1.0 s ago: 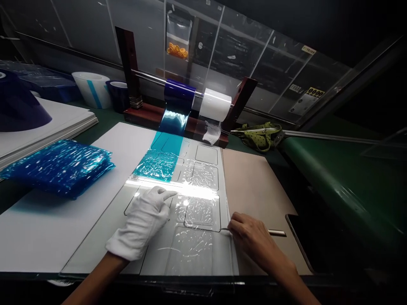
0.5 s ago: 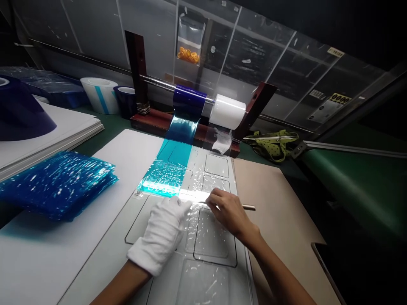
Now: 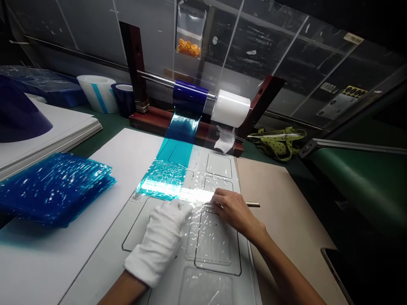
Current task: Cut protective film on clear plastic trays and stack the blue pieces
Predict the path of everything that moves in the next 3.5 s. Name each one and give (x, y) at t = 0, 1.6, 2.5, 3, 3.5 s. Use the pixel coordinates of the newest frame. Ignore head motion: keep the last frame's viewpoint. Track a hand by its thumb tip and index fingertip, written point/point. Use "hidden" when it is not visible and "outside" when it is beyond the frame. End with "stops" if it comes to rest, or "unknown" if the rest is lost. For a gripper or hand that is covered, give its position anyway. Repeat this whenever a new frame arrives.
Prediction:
slim metal utility knife: (233, 203) hidden outside outside outside
blue protective film strip: (170, 162) (169, 163) (146, 233) (148, 226) (150, 217)
left hand: (177, 214)/(189, 211) (154, 168)/(151, 165) outside outside unknown

